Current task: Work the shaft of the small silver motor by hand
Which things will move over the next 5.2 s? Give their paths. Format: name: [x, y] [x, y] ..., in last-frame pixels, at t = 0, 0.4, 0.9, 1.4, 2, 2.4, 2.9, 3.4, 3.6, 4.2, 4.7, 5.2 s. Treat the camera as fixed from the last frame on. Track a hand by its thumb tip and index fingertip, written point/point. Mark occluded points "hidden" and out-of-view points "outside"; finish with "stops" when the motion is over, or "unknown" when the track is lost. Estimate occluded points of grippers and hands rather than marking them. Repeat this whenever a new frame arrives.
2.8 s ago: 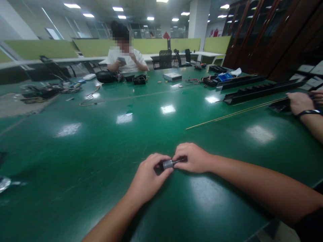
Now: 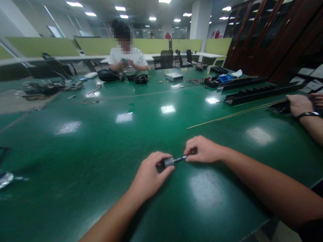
right hand: [186, 162]/[184, 159] [176, 164]/[175, 160] [176, 165]/[175, 162] [178, 165]/[176, 162] [181, 165]/[179, 162] [183, 163]/[182, 161] [186, 161]/[185, 160] [188, 160]/[186, 159] [190, 158]/[188, 157] [176, 165]/[175, 163] stops

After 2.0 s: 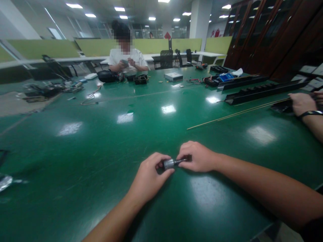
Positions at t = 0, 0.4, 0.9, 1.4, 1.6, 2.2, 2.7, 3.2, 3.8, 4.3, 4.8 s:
right hand: [181, 166]/[179, 164] [183, 165]/[182, 163] [186, 163]/[185, 161] [188, 162]/[186, 161] [191, 159]/[189, 159] [176, 167]/[175, 164] [177, 166]/[175, 164] [178, 168]/[176, 165] [180, 168]/[179, 164] [183, 166]/[182, 164] [185, 165]/[184, 164]

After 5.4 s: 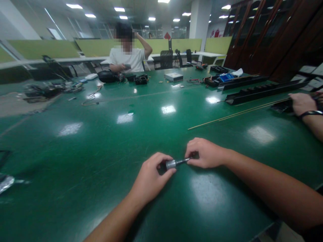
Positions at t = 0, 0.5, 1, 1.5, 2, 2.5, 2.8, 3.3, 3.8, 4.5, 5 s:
right hand: [189, 163]/[187, 161] [191, 161]/[190, 159] [184, 166]/[183, 162] [177, 169]/[176, 165] [178, 168]/[177, 165] [181, 168]/[180, 164] [182, 167]/[182, 164] [185, 166]/[184, 163] [194, 161]/[192, 159] [176, 168]/[175, 165] [178, 170]/[177, 167]

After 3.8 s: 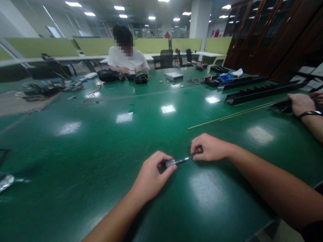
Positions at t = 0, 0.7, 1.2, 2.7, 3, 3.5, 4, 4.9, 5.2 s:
left hand: [175, 166]/[174, 163] [176, 170]/[176, 164] [175, 168]/[175, 164] [174, 172]/[173, 167] [174, 173]/[172, 167] [175, 175]/[174, 168] stops
right hand: [194, 160]/[193, 158] [177, 168]/[175, 164] [178, 169]/[177, 166] [181, 169]/[179, 166] [182, 169]/[181, 166] [184, 169]/[181, 167] [188, 167]/[186, 165] [194, 164]/[191, 162] [183, 170]/[182, 167]

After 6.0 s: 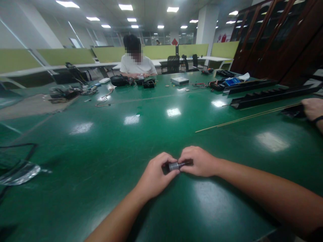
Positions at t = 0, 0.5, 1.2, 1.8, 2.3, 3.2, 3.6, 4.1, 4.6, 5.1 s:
right hand: [182, 170]/[179, 166] [184, 168]/[181, 166] [190, 166]/[188, 164] [196, 161]/[193, 160] [188, 167]/[186, 164] [181, 169]/[180, 166] [182, 168]/[179, 166] [183, 169]/[181, 166] [185, 168]/[184, 166] [190, 166]/[188, 164]

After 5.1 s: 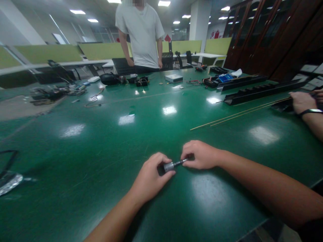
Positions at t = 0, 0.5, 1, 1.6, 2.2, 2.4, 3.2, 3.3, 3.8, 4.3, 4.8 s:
right hand: [185, 165]/[183, 163] [189, 163]/[187, 161] [184, 166]/[182, 164] [175, 169]/[174, 166] [179, 169]/[178, 167] [181, 168]/[180, 166] [189, 165]/[187, 163] [191, 165]/[188, 163] [191, 165]/[189, 163] [174, 170]/[173, 167] [176, 169]/[174, 165]

